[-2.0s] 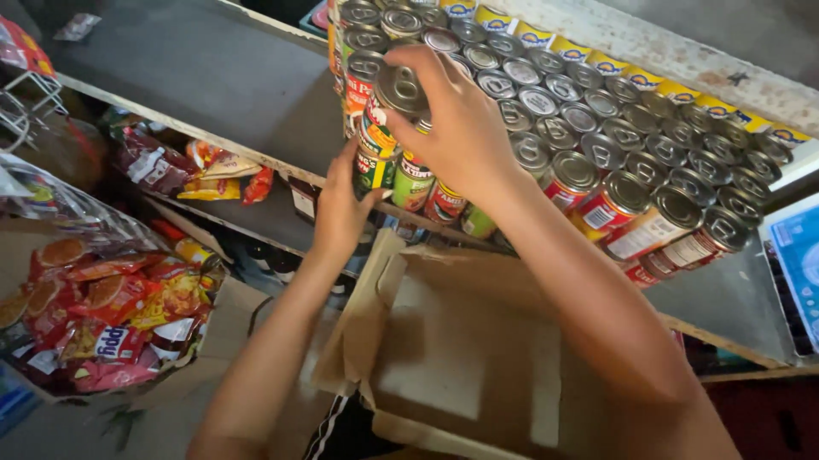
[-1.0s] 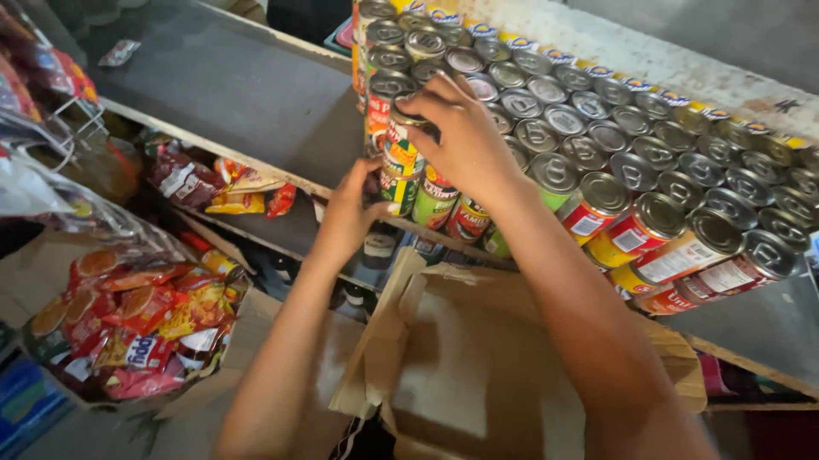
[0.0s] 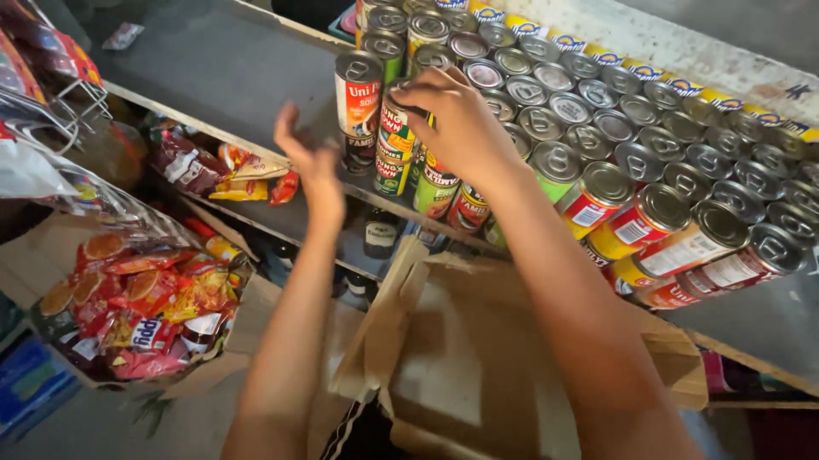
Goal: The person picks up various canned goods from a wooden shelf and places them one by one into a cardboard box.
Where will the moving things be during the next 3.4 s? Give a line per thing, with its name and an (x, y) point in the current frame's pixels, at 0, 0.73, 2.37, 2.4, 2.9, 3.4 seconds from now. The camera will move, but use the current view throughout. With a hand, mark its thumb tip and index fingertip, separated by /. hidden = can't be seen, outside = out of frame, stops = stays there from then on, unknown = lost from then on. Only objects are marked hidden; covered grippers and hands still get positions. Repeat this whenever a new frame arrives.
yellow and green Young's Town can: (399, 125) (404, 131) (402, 163) stops
left hand: (340, 145)/(304, 106) (361, 104)/(371, 82) outside outside (714, 330)/(787, 287) (689, 310)/(749, 282)
right hand: (409, 119)/(395, 95) (407, 118)/(404, 102) outside outside outside (771, 337)/outside

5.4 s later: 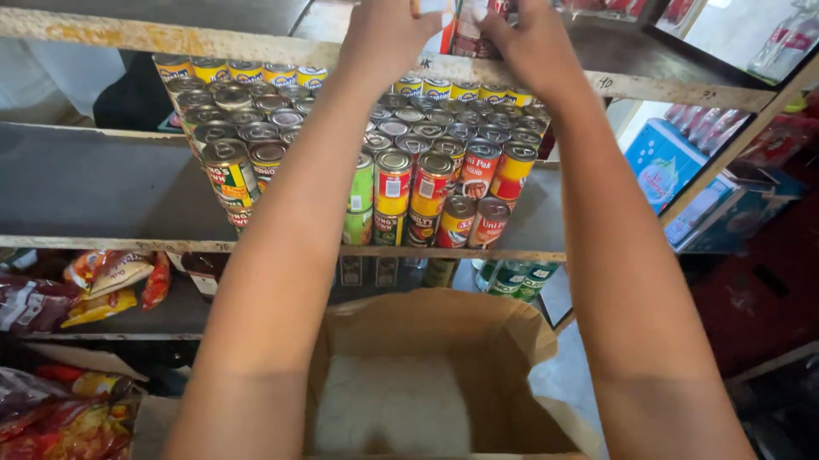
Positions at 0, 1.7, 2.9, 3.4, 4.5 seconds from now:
white and orange can: (435, 23) hidden (334, 459) stops
dark red can: (476, 26) (547, 162) outside (380, 454) (380, 454)
red and yellow can: (431, 184) (431, 184) (431, 184) (431, 184) (435, 214)
left hand: (439, 18)/(411, 20) (381, 148)/(369, 138) outside/(352, 435) (371, 435)/(370, 410) (407, 212)/(403, 187)
right hand: (484, 20)/outside (523, 184)/(591, 139) outside/(380, 432) (416, 400)/(404, 359) (429, 233)/(443, 214)

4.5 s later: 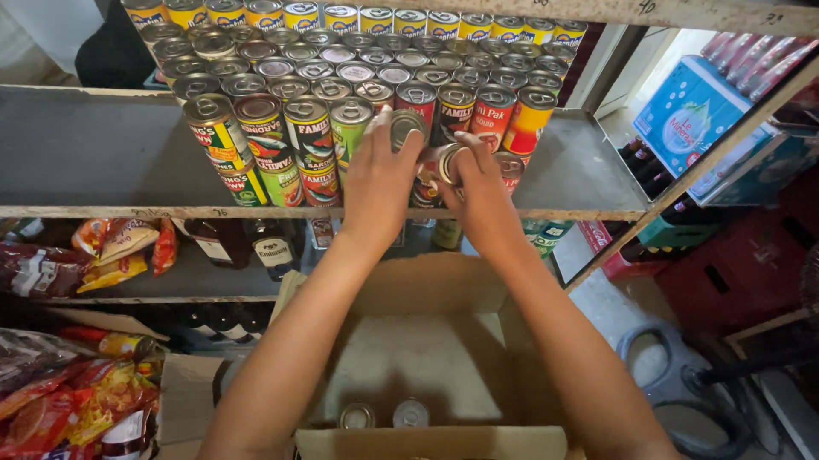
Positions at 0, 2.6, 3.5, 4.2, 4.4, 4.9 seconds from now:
red and yellow can: (407, 133) hidden (410, 406) stops
red and yellow can: (448, 164) hidden hidden (450, 412) stops
black Family's sardines can: (308, 132) (308, 132) (296, 122) (440, 286) (465, 344) (438, 356)
light green can: (349, 128) (349, 128) (344, 119) (485, 299) (500, 355) (503, 414)
left hand: (417, 162)/(413, 133) (427, 301)/(420, 277) (317, 148)/(303, 112) (447, 306)/(435, 260) (462, 363)/(474, 314) (441, 376)/(456, 333)
right hand: (442, 185)/(458, 163) (476, 386)/(444, 364) (353, 150)/(360, 121) (489, 326)/(484, 258) (510, 378)/(499, 325) (513, 430)/(485, 390)

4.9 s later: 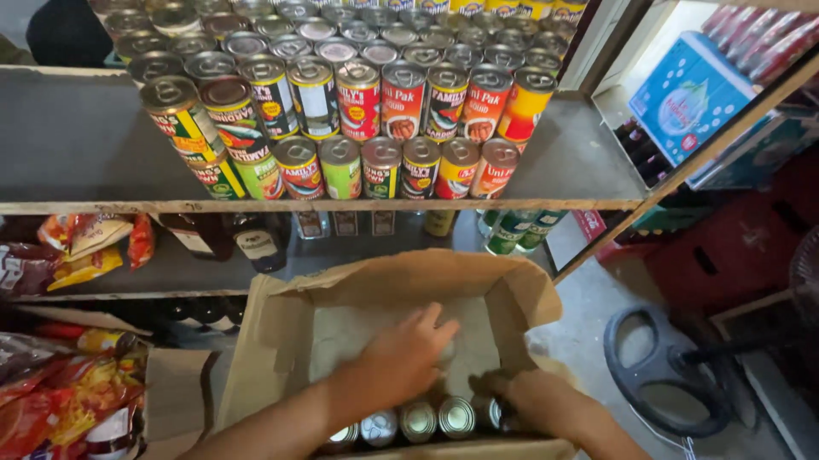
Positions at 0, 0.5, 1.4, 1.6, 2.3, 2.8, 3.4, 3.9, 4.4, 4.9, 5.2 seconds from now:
yellow and green Young's Town can: (180, 119) (180, 119) (180, 119) (180, 119) (180, 119) (180, 119) (180, 119) (180, 119) (158, 116) (174, 129) (196, 146)
black Family's sardines can: (433, 358) (317, 389) (337, 417) (342, 403) (359, 351) (444, 342) (512, 405) (491, 413) stops
light green can: (499, 411) (491, 414) (501, 402) (500, 402) (470, 411) (458, 415) stops
red-lidded Family's sardines can: (234, 118) (234, 118) (234, 118) (234, 118) (234, 118) (234, 118) (234, 118) (234, 118) (234, 118) (216, 108) (220, 109)
left hand: (436, 378)/(452, 333) (320, 405)/(331, 377) (323, 459)/(349, 428) (320, 451)/(360, 419) (353, 370)/(370, 337) (433, 375)/(451, 336) (474, 402)/(475, 381) (467, 378)/(464, 351) (185, 159)/(149, 98) (194, 150)/(156, 114) (215, 172)/(183, 148)
right hand: (510, 428)/(481, 387) (505, 431)/(474, 390) (516, 402)/(484, 378) (515, 424)/(484, 386) (499, 424)/(446, 387) (502, 330)/(483, 308) (516, 410)/(486, 378) (497, 390)/(477, 360) (315, 210)/(276, 149) (221, 137)/(216, 95) (233, 136)/(215, 100)

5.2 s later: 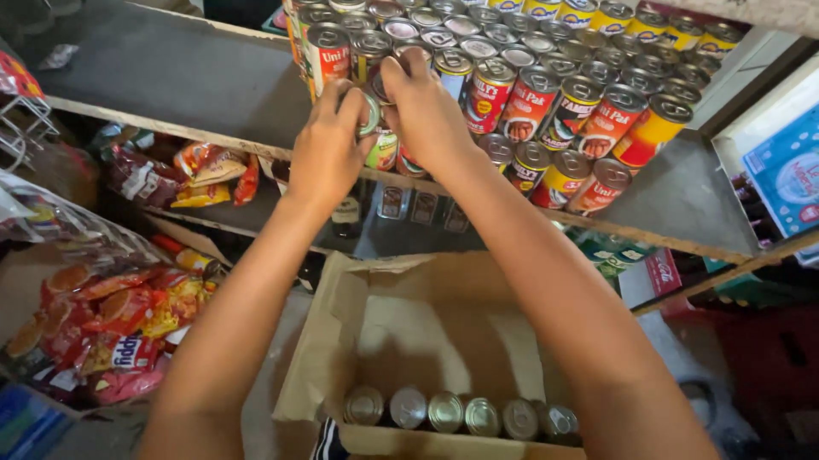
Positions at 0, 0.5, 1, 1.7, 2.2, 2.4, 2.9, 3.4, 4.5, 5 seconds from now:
yellow and green Young's Town can: (362, 115) (407, 283) (416, 338) (402, 382) (408, 386) stops
red-lidded Family's sardines can: (385, 87) (446, 239) (446, 335) (440, 382) (445, 387) stops
red Family's Brand can: (488, 95) (488, 95) (488, 95) (488, 95) (488, 95) (488, 95) (497, 91) (498, 95) (496, 359) (477, 393)
orange Uni Pak squid can: (527, 105) (527, 105) (527, 105) (527, 105) (527, 105) (527, 105) (527, 105) (527, 126) (521, 365) (507, 389)
left hand: (372, 141)/(358, 115) (423, 300)/(396, 268) (417, 366)/(427, 317) (415, 395)/(413, 381) (414, 346)/(417, 316) (405, 222)/(410, 189) (484, 131)/(497, 93) (495, 125)/(504, 79) (493, 385)/(502, 345) (445, 389)/(469, 364)
right hand: (391, 112)/(391, 77) (453, 272)/(443, 193) (453, 354)/(451, 317) (443, 396)/(420, 374) (446, 355)/(433, 323) (473, 254)/(461, 224) (543, 144)/(554, 94) (524, 155)/(539, 118) (527, 383)/(519, 348) (513, 401)/(501, 361)

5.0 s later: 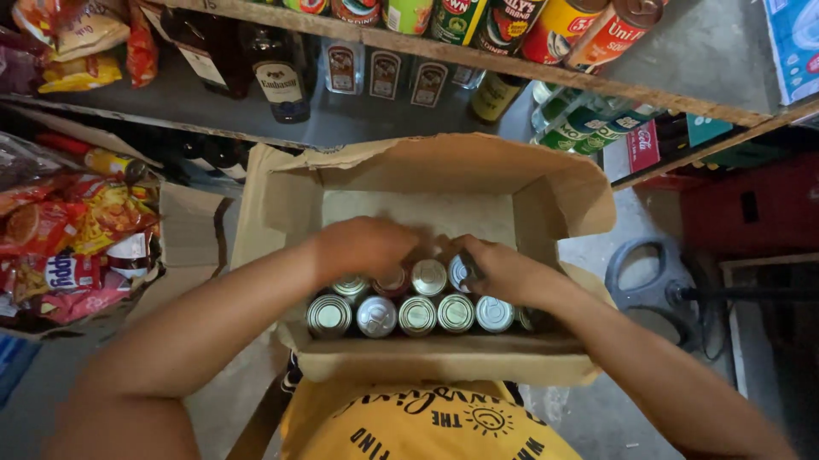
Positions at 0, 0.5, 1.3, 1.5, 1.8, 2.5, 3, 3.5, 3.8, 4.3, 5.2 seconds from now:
yellow and green Young's Town can: (351, 284) (348, 280) (341, 272) stops
orange Uni Pak squid can: (463, 272) (465, 282) (454, 286) (456, 286) (447, 284) (463, 270) stops
black Family's sardines can: outside outside outside outside outside outside outside (687, 80) (551, 235) (509, 276) (494, 281)
orange Uni Pak squid can: outside outside outside outside outside outside outside (698, 68) (583, 225) (538, 273) (534, 283)
left hand: (397, 276)/(424, 250) (341, 278)/(358, 268) (387, 309)/(394, 292) (417, 306)/(428, 259) (421, 304)/(426, 263) (518, 29)/outside outside (612, 120)/(648, 64) (541, 249)/(540, 216) (502, 282)/(506, 255) (487, 109)/(500, 70)
right hand: (469, 284)/(458, 245) (468, 294)/(444, 255) (459, 296)/(431, 267) (464, 288)/(430, 265) (459, 283)/(440, 254) (588, 59)/outside outside (677, 97)/(720, 77) (574, 250)/(589, 225) (538, 289)/(528, 252) (534, 218)/(525, 188)

